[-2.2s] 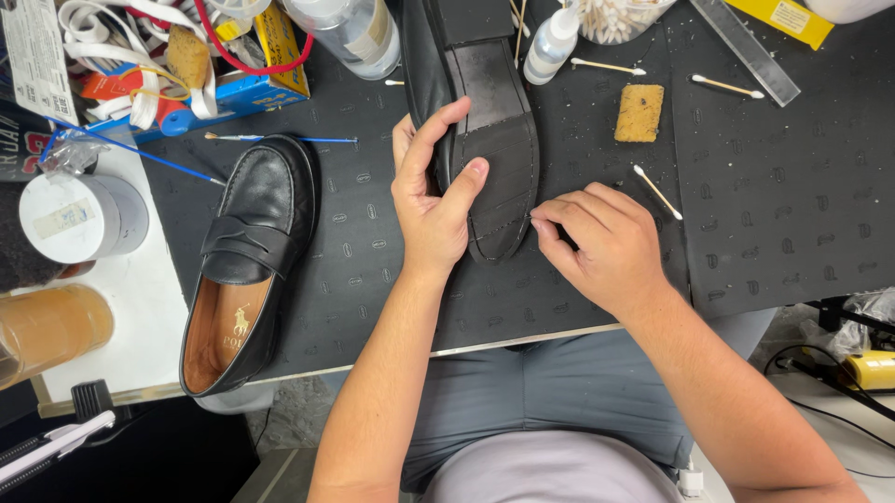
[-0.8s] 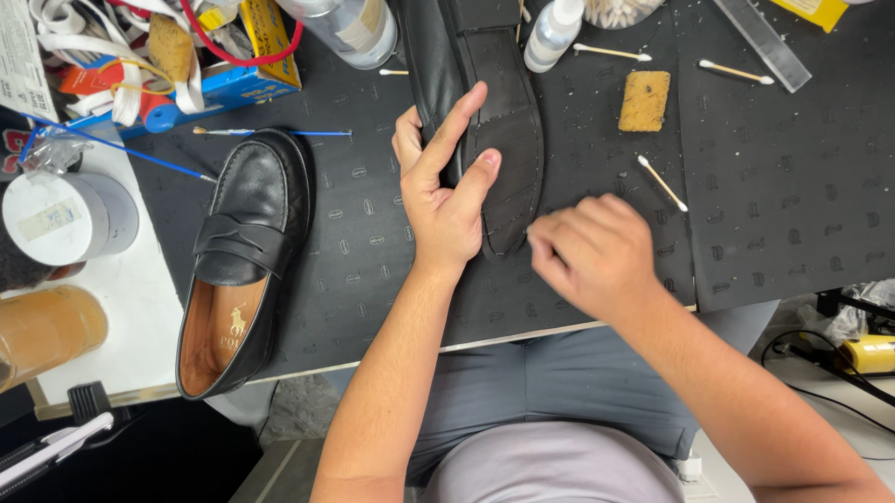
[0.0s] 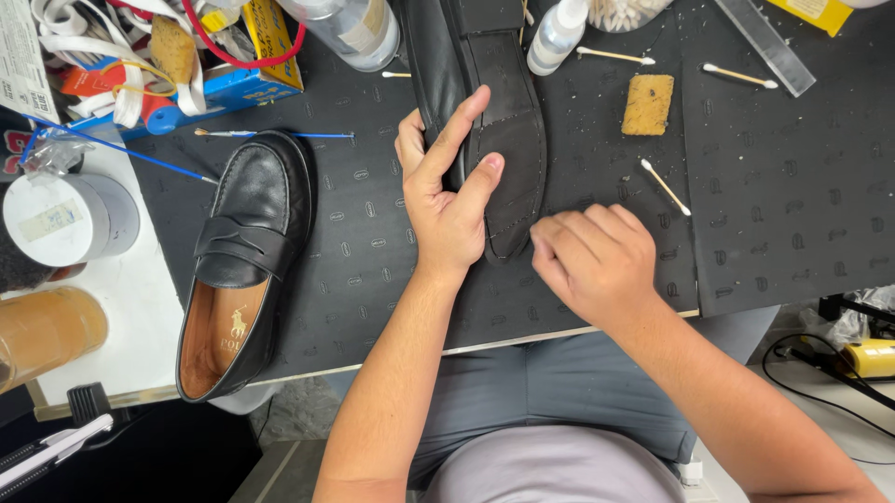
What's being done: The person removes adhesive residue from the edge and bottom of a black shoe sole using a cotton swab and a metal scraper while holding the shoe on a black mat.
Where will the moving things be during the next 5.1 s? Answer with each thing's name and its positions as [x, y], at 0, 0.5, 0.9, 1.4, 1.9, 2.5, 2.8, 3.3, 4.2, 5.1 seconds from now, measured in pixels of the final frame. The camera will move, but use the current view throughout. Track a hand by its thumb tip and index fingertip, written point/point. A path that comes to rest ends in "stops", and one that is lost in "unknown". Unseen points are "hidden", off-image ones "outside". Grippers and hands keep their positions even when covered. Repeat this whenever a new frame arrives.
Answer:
black leather loafer: [484, 112] [484, 112] [487, 110] [483, 109] [476, 111] [487, 114] [502, 175] [415, 238] [413, 213] [416, 209]
small metal scraper blade: [536, 226] [537, 219] [560, 216] [540, 211] [560, 216] [632, 246] [612, 242] [582, 235] hidden hidden
left hand: [500, 163]/[484, 108] [494, 164]/[480, 111] [484, 164]/[467, 109] [482, 164]/[462, 111] [479, 165]/[462, 114] [494, 168]/[458, 125] [529, 253]/[476, 219] [496, 310]/[429, 284] [502, 256]/[497, 133] [508, 255]/[500, 127]
right hand: [542, 234]/[543, 233] [545, 222]/[548, 221] [545, 216]/[549, 209] [545, 210]/[547, 210] [529, 216]/[543, 213] [592, 252]/[624, 227] [585, 333]/[620, 233] [549, 291]/[526, 205] [611, 205]/[612, 180] [566, 171]/[553, 164]

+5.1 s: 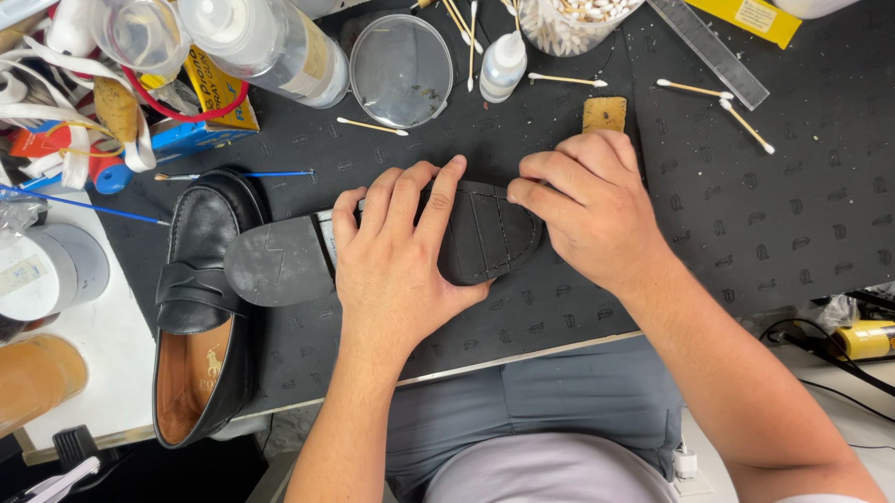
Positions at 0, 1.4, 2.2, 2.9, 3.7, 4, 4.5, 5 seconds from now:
black leather loafer: [383, 246] [386, 241] [386, 241] [387, 242] [388, 245] [389, 246] [391, 247] [397, 269]
left hand: [482, 282]/[458, 161] [486, 277]/[461, 157] [488, 276]/[464, 158] [487, 274]/[461, 162] [492, 254]/[449, 156] [489, 254]/[449, 159] [489, 253]/[449, 161] [497, 254]/[437, 169]
right hand: [532, 196]/[517, 190] [545, 192]/[534, 194] [542, 188]/[529, 192] [564, 222]/[549, 222] [546, 184]/[532, 183] [549, 186]/[536, 188] [543, 182]/[540, 185] [551, 198]/[548, 201]

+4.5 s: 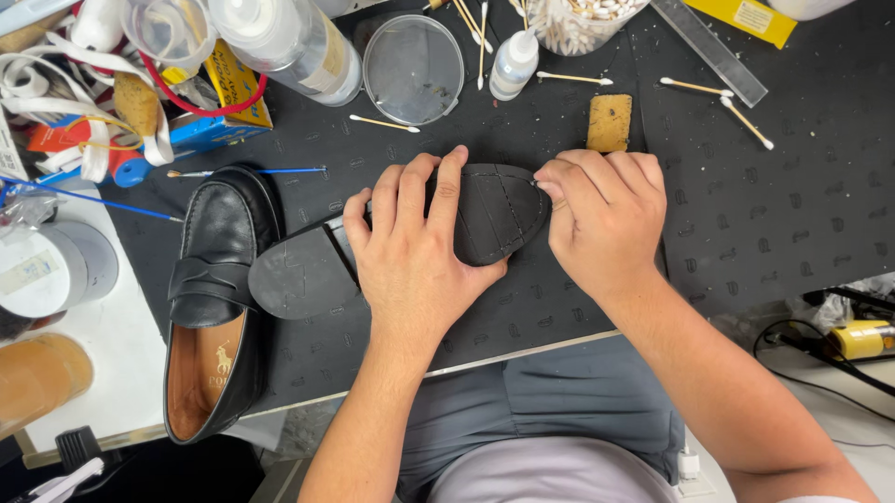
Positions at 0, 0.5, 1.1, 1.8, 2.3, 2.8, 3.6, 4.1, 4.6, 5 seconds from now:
black leather loafer: [400, 240] [406, 262] [410, 260] [411, 260] [411, 258] [409, 264] [411, 291] [408, 309] [412, 287] [412, 263]
small metal scraper blade: hidden hidden hidden hidden hidden [561, 218] [613, 261] [613, 300] [582, 253] [564, 225]
left hand: [497, 246]/[458, 154] [504, 247]/[446, 162] [508, 249]/[445, 161] [507, 251]/[445, 161] [508, 248]/[446, 160] [502, 252]/[448, 169] [497, 294]/[420, 212] [488, 317]/[398, 240] [503, 297]/[445, 199] [511, 262]/[457, 170]
right hand: [549, 174]/[547, 177] [557, 190]/[555, 193] [559, 170]/[549, 176] [559, 176]/[552, 187] [562, 166]/[554, 172] [573, 241]/[544, 179] [570, 275]/[579, 230] [553, 315]/[563, 271] [592, 255]/[601, 240] [572, 236]/[581, 226]

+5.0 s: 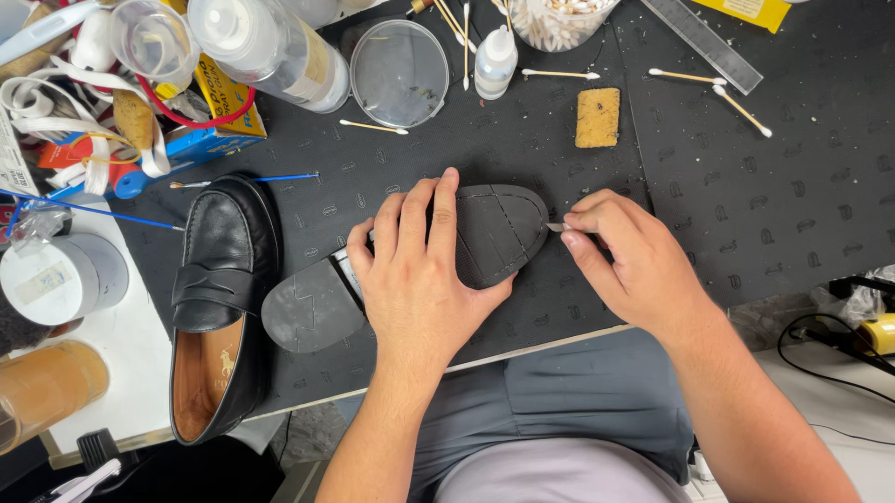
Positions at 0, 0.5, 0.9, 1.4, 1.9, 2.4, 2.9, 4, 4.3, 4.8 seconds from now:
small metal scraper blade: [558, 226] [554, 228] [552, 228] [561, 222] [550, 232] [548, 224] [531, 236] hidden hidden hidden
left hand: [505, 264]/[447, 175] [506, 265]/[448, 171] [505, 266]/[447, 170] [506, 265]/[448, 171] [510, 279]/[422, 162] [414, 317]/[351, 213] [425, 312]/[360, 229] [489, 291]/[428, 178] stops
right hand: [566, 237]/[575, 227] [557, 236]/[547, 219] [556, 229]/[546, 217] [564, 227]/[556, 214] [559, 236]/[558, 227] [556, 231]/[553, 221] [540, 243]/[541, 229] [541, 229]/[525, 228] [533, 227]/[527, 231] [542, 221]/[534, 225]

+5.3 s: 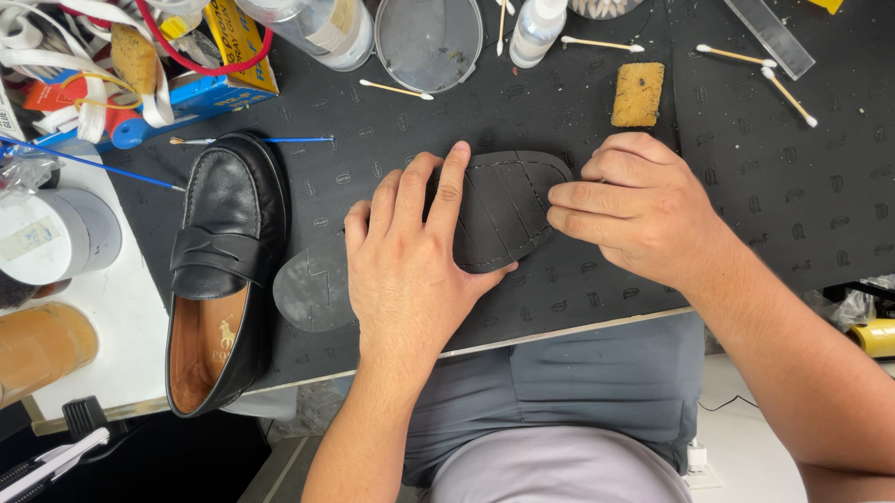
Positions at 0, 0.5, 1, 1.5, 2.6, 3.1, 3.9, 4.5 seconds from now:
small metal scraper blade: hidden [570, 225] [556, 223] hidden [569, 219] [569, 213] [569, 203] hidden
left hand: [508, 269]/[457, 146] [506, 268]/[454, 146] [508, 263]/[454, 144] [507, 261]/[455, 142] [510, 259]/[459, 144] [509, 257]/[458, 146] [463, 293]/[416, 170] [474, 290]/[409, 167]
right hand: [565, 212]/[556, 213] [578, 231]/[583, 222] [564, 237]/[565, 220] [575, 238]/[556, 217] [576, 226]/[569, 208] [582, 232]/[558, 213] [581, 211]/[581, 200] [532, 155]/[531, 160]

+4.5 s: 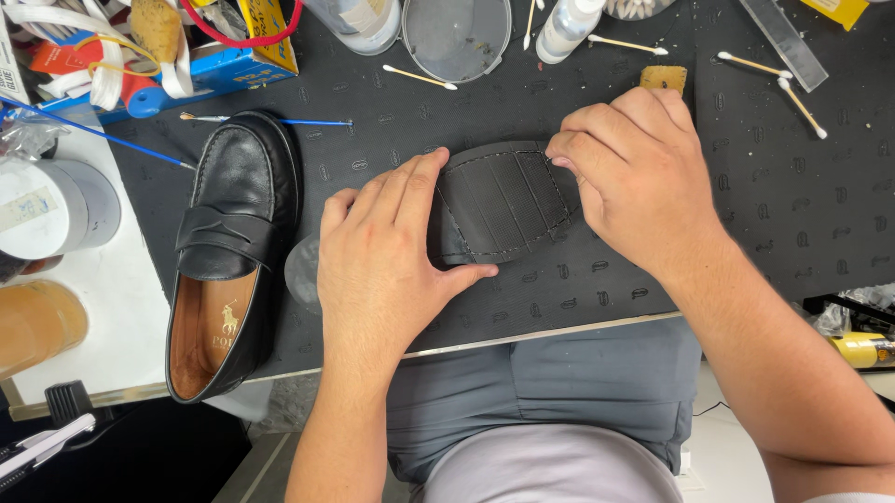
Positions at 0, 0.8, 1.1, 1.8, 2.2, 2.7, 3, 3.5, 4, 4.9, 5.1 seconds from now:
left hand: [491, 281]/[438, 152] [491, 280]/[441, 141] [488, 281]/[438, 145] [488, 283]/[441, 145] [489, 282]/[440, 146] [489, 283]/[442, 147] [489, 284]/[443, 149] [491, 285]/[447, 148] [459, 283]/[406, 174] [464, 278]/[407, 172] [465, 275]/[411, 172]
right hand: [558, 148]/[557, 153] [573, 143]/[558, 144] [580, 167]/[563, 163] [574, 146]/[560, 155] [580, 173]/[563, 174] [594, 190]/[575, 186] [597, 194]/[578, 187] [602, 208]/[585, 209] [589, 223]/[591, 213] [465, 183]/[450, 172] [470, 196]/[452, 185]

